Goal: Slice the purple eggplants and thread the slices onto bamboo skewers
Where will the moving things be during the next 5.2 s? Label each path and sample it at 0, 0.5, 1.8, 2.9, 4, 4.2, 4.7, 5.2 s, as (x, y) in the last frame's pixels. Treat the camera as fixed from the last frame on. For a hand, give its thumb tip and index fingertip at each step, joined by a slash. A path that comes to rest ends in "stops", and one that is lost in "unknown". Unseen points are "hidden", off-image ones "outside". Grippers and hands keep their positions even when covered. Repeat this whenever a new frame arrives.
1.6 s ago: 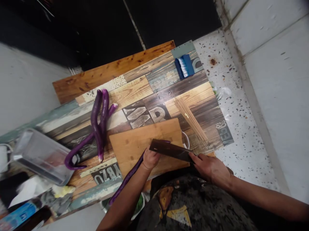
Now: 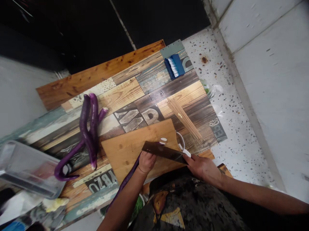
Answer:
long purple eggplant: (130, 174) (130, 173) (128, 175) (124, 178) (126, 175) stops
left hand: (156, 154)/(158, 153) (156, 155)/(158, 155) (154, 157)/(159, 154) (150, 157)/(153, 156) (154, 154)/(156, 155) stops
right hand: (189, 163)/(184, 156) (192, 164)/(190, 161) (193, 162)/(189, 160) (189, 161)/(186, 159) (191, 162)/(187, 158) (193, 162)/(188, 158) (192, 163)/(190, 159) unknown

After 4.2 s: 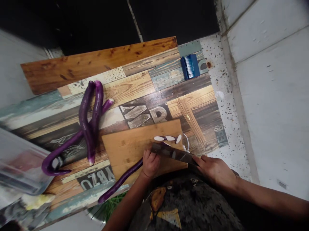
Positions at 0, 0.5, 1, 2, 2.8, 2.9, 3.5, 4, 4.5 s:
dark metal cleaver: (172, 153) (174, 154) (174, 154) (173, 154) (167, 155) (169, 155) (167, 153) (161, 147) (167, 156)
long purple eggplant: (128, 174) (129, 174) (129, 174) (128, 174) (126, 175) (127, 174) (126, 176) (122, 175) (123, 176)
left hand: (159, 154)/(161, 156) (160, 155)/(162, 156) (160, 155)/(163, 155) (158, 159)/(161, 160) (157, 161)/(161, 158) (157, 162)/(161, 160) (158, 161)/(162, 158) (153, 158)/(157, 153) (155, 163)/(158, 160)

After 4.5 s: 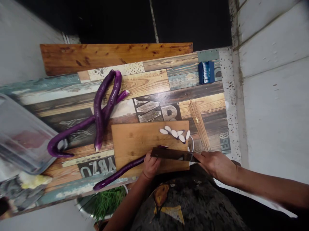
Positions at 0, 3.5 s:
dark metal cleaver: (173, 155) (159, 149)
right hand: (199, 162)/(198, 160) (181, 153)/(180, 151)

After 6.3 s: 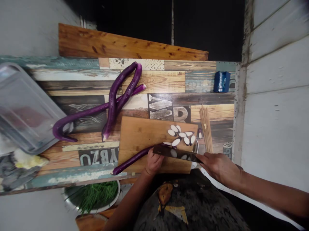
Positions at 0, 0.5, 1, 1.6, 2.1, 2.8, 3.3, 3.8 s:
dark metal cleaver: (175, 153) (183, 159) (186, 129) (188, 151) (189, 150) (184, 146) (180, 147) (183, 147)
long purple eggplant: (138, 157) (129, 155) (152, 142) (151, 145) (151, 145) (150, 145) (148, 146) hidden
left hand: (162, 157)/(165, 156) (152, 150)/(152, 144) (171, 147)/(177, 142) (171, 150)/(173, 151) unknown
right hand: (199, 162)/(196, 159) (205, 166)/(201, 164) (207, 141)/(205, 141) (215, 165)/(208, 156) (216, 162)/(211, 157) (206, 155)/(204, 154) stops

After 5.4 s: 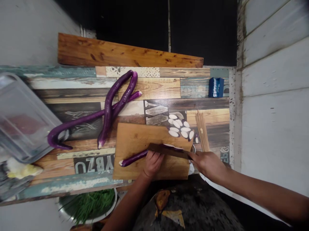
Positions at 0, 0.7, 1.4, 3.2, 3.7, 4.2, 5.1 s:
dark metal cleaver: (169, 151) (170, 155) (166, 140) (171, 158) (170, 155) (167, 147) (178, 150)
long purple eggplant: (141, 155) (139, 156) (133, 157) (142, 153) (141, 153) (143, 151) (148, 150)
left hand: (160, 158)/(165, 155) (158, 159)/(161, 158) (149, 155)/(153, 148) (155, 158)/(157, 158) (154, 158)/(158, 157) (156, 155)/(160, 150) (159, 156)/(163, 152)
right hand: (192, 159)/(190, 158) (195, 166)/(193, 164) (181, 149)/(183, 150) (196, 172)/(193, 169) (192, 168)/(188, 164) (187, 159)/(186, 156) (201, 158)/(198, 156)

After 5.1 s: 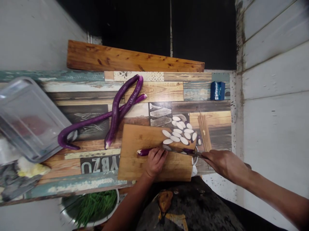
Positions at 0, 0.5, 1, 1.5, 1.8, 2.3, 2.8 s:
dark metal cleaver: (182, 151) (182, 140) (176, 155) (177, 156) (172, 152) (173, 155) (173, 155)
left hand: (164, 156)/(167, 153) (164, 156)/(168, 152) (162, 157)/(165, 157) (163, 157)/(165, 157) (163, 157)/(166, 156) (162, 158)/(165, 159) (158, 159)/(162, 159)
right hand: (204, 159)/(202, 157) (201, 151)/(198, 149) (203, 168)/(198, 165) (205, 170)/(199, 166) (192, 163)/(192, 162) (198, 169)/(196, 166) (198, 167)/(196, 165)

